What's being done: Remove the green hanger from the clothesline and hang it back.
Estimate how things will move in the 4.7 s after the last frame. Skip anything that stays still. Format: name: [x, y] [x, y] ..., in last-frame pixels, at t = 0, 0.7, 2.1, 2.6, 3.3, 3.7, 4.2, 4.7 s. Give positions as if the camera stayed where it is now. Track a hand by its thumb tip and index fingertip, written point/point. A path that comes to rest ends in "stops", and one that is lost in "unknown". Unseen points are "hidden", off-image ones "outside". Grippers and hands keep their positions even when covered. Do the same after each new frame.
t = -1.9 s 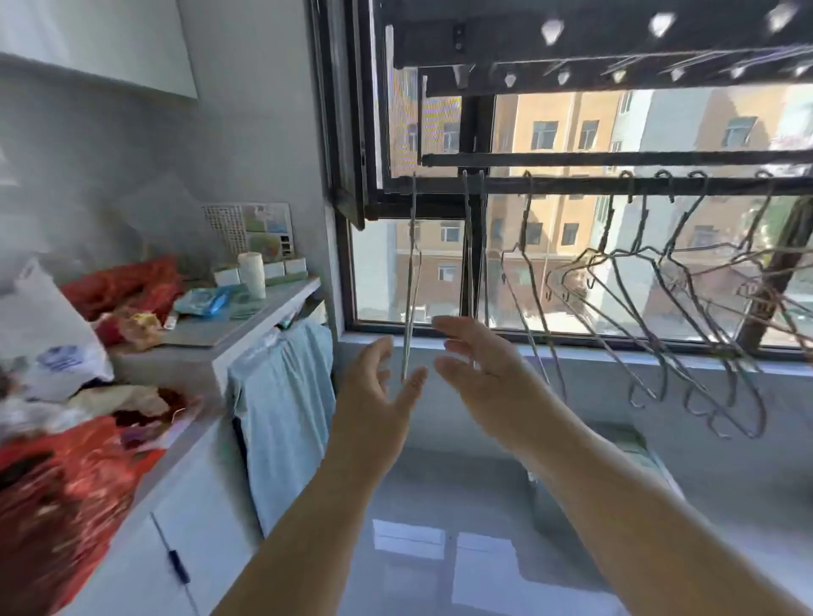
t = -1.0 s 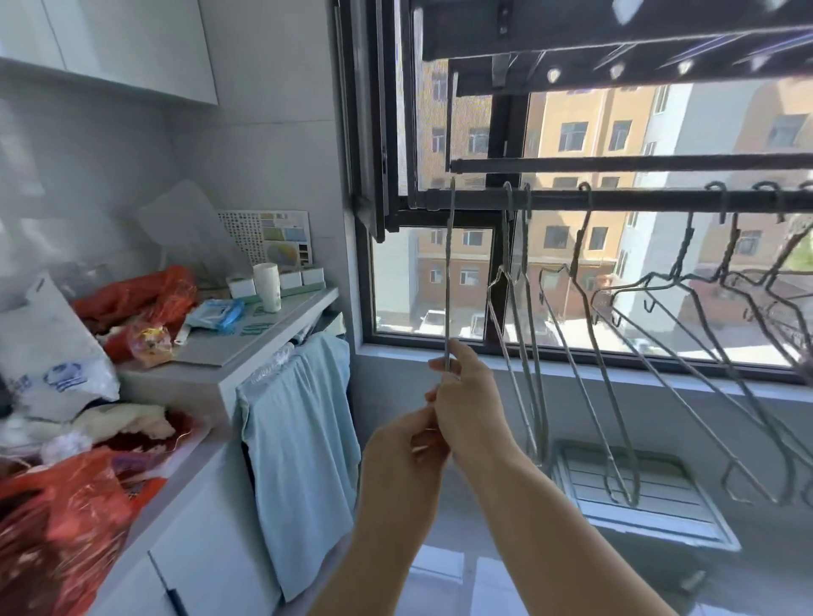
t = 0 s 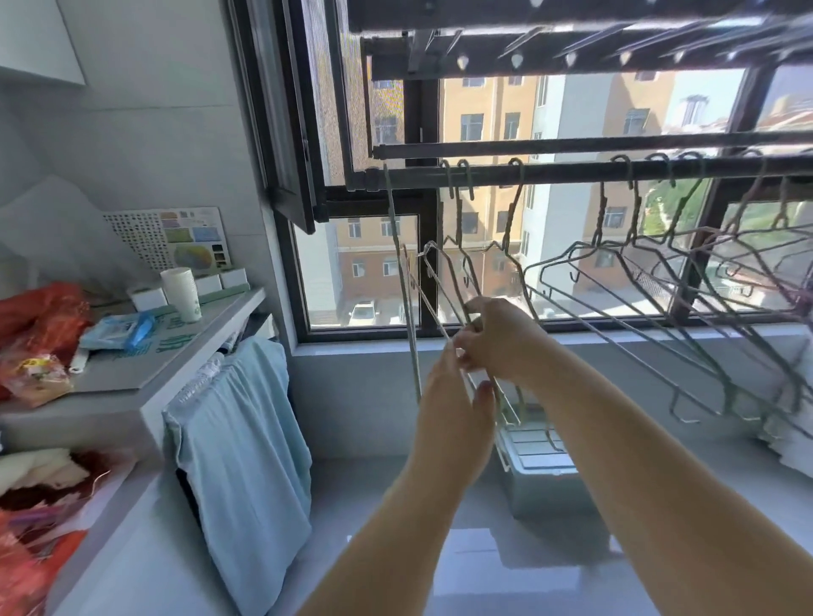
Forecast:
green wire hanger: [457, 305] [428, 276] [385, 456] [400, 453] [423, 328] [428, 311] [431, 309] [421, 316]
green wire hanger: [483, 286] [483, 286] [483, 286] [483, 286] [483, 286] [483, 286] [483, 286] [464, 301]
left hand: [488, 377]/[475, 329] [441, 341]/[418, 307] [382, 423]/[400, 432] [408, 396]/[422, 400] [432, 320]/[429, 299] [438, 298]/[424, 282] [442, 306]/[429, 254] [493, 336]/[477, 302]
right hand: [454, 344]/[459, 327] [431, 279]/[428, 264] [453, 505]/[448, 460] [372, 558]/[371, 508] [414, 407]/[390, 370] [424, 364]/[401, 334] [479, 341]/[484, 296] [477, 375]/[458, 356]

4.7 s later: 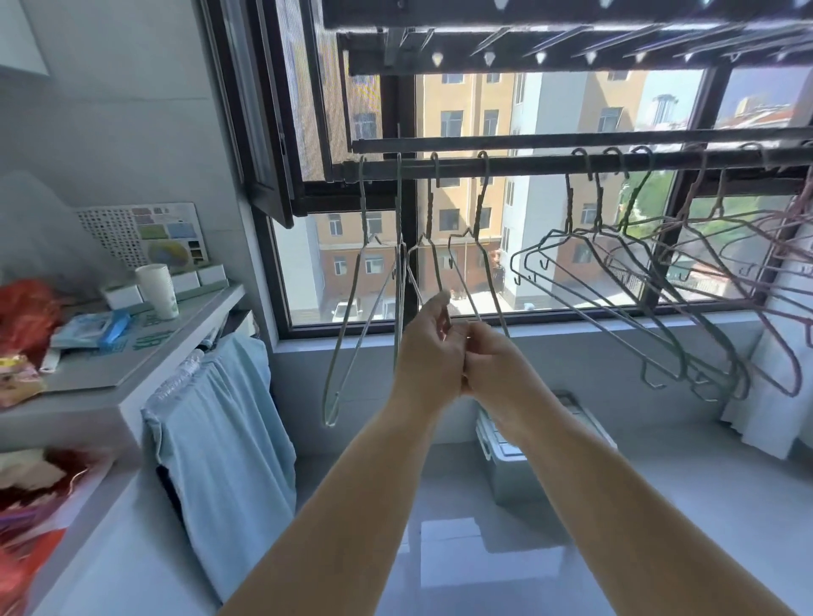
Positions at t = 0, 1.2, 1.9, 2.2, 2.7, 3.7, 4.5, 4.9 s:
green wire hanger: [434, 286] [454, 416] [491, 519] [444, 488] [453, 484] [468, 279] [456, 302] [461, 311]
green wire hanger: [480, 279] [480, 279] [480, 279] [480, 279] [480, 279] [480, 279] [480, 279] [555, 307]
left hand: [462, 317]/[448, 287] [452, 380]/[440, 368] [433, 494]/[443, 504] [432, 495]/[446, 500] [453, 469]/[472, 453] [495, 314]/[488, 292] [517, 357]/[500, 313] [567, 385]/[576, 362]
right hand: [448, 354]/[431, 338] [488, 437]/[463, 436] [637, 488]/[617, 475] [559, 556]/[539, 510] outside/[435, 602] [502, 323]/[478, 318] [530, 366]/[530, 344] [568, 334]/[543, 335]

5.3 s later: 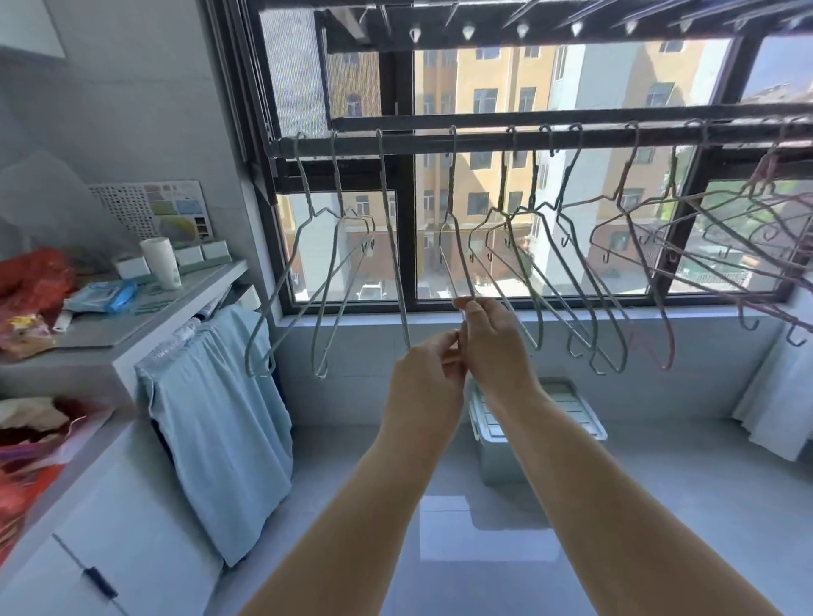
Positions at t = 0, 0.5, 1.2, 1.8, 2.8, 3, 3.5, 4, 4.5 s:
green wire hanger: [506, 267] [506, 267] [506, 266] [493, 236] [495, 457] [494, 470] [466, 439] [499, 381] [521, 284]
left hand: [459, 355]/[476, 334] [514, 351]/[506, 312] [550, 341]/[552, 327] [525, 338]/[488, 302] [420, 450]/[424, 449] [424, 466]/[433, 467] [482, 457]/[490, 439] [522, 386]/[519, 364] [547, 295]/[581, 280]
right hand: [469, 305]/[450, 304] [566, 289]/[565, 254] [529, 298]/[527, 280] [505, 238]/[492, 236] [609, 437]/[609, 435] [627, 447]/[644, 431] [527, 544]/[512, 506] [546, 478]/[527, 461] [574, 386]/[548, 351]

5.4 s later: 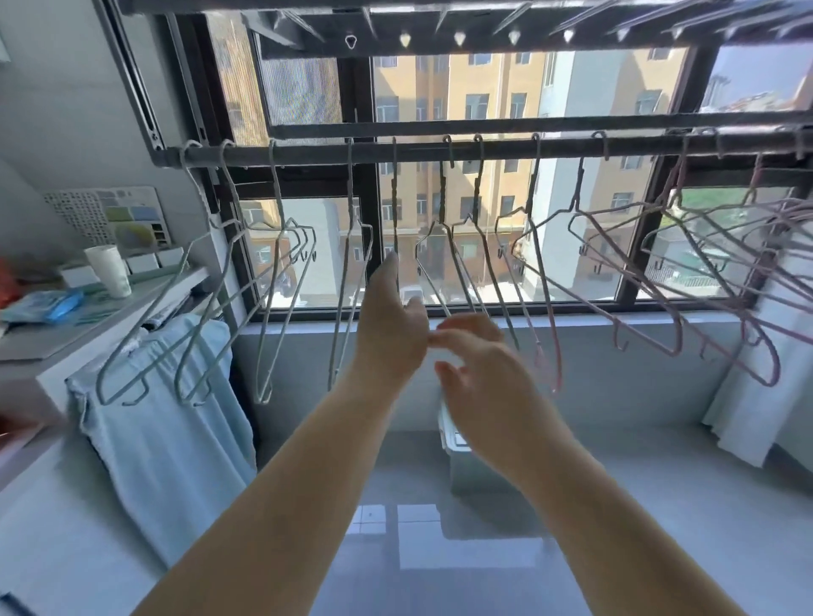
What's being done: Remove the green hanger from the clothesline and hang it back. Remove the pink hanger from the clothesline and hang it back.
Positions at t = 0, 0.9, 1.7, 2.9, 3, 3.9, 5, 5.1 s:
green wire hanger: [395, 267] [400, 299] stops
green wire hanger: [447, 279] [438, 252] [444, 413] [418, 456] [424, 458] [461, 345] [443, 294] [445, 301]
left hand: [414, 293]/[395, 245] [473, 319]/[470, 295] [449, 444]/[435, 406] [417, 451]/[427, 462] [426, 442]/[437, 448] [476, 383]/[459, 344] [461, 302]/[440, 270] [461, 316]/[435, 269]
right hand: [435, 356]/[416, 324] [453, 269]/[441, 259] [482, 415]/[463, 400] [421, 587]/[421, 544] [395, 599]/[405, 550] [470, 476]/[451, 465] [467, 373]/[462, 336] [502, 352]/[489, 312]

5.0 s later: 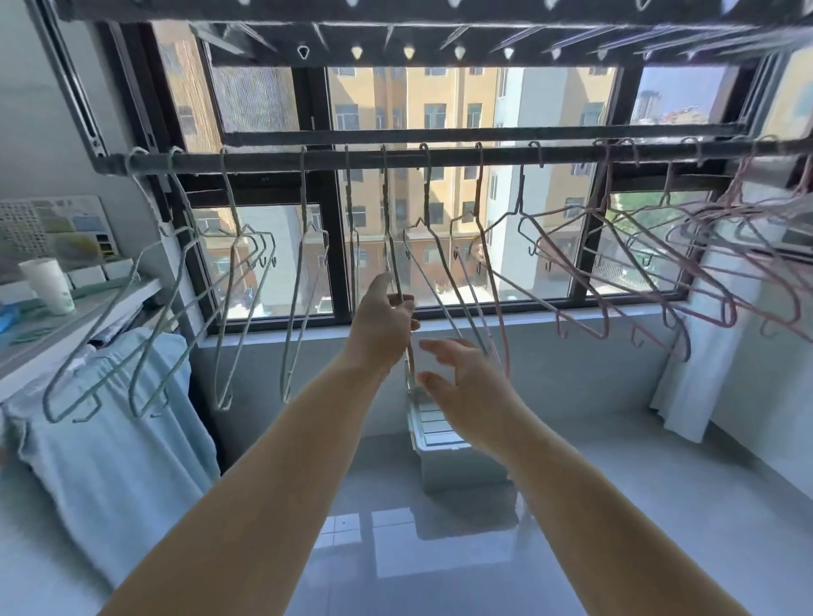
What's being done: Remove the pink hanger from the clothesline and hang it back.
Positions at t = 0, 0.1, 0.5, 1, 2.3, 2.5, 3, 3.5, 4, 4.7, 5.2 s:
green wire hanger: [442, 279] [442, 279] [442, 279] [447, 279] [445, 299] stops
pink wire hanger: [486, 286] [486, 286] [486, 286] [486, 286] [486, 286] [486, 286] [514, 275] [488, 271] [488, 269] [501, 293] [501, 293]
pink wire hanger: [540, 273] [540, 273] [540, 273] [540, 273] [540, 273] [540, 273] [540, 273] [540, 273] [540, 273] [540, 273] [563, 258]
left hand: [414, 299]/[394, 270] [415, 312]/[388, 269] [492, 331]/[450, 286] [489, 354]/[474, 328] [465, 356]/[450, 347] [512, 364]/[495, 331] [559, 373]/[564, 360] [533, 368]/[540, 363] [515, 377]/[525, 370] [581, 386]/[578, 382] [636, 333]/[605, 319]
right hand: [420, 363]/[416, 330] [450, 341]/[438, 305] [491, 324]/[502, 288] [467, 295]/[459, 251] [490, 265]/[486, 229] [517, 300]/[520, 275] [533, 305]/[516, 289] [507, 302]/[492, 286] [499, 309]/[487, 291] [592, 259]/[589, 230] [600, 255]/[588, 255]

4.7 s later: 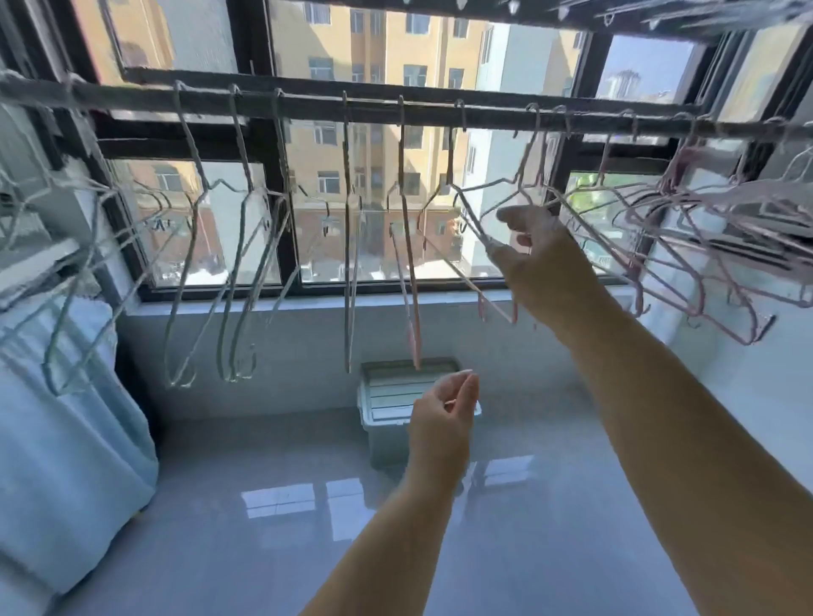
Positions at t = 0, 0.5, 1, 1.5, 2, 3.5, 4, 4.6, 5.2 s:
pink wire hanger: [467, 248] [477, 236] [467, 241] [472, 196] [469, 386] [487, 348] [497, 268] [483, 255] [504, 252]
left hand: [476, 377]/[477, 372] [530, 323]/[510, 305] [471, 376]/[437, 357] [477, 345]/[450, 322] [421, 392]/[383, 359] [487, 410]/[505, 390] [494, 314]/[519, 292] [479, 298]/[498, 281] [547, 322]/[539, 265]
right hand: [490, 239]/[494, 205] [505, 234]/[490, 234] [479, 260]/[463, 253] [468, 181]/[453, 188] [555, 392]/[532, 393] [490, 471]/[485, 432] [495, 376]/[489, 326] [476, 350]/[464, 329] [587, 286]/[577, 244]

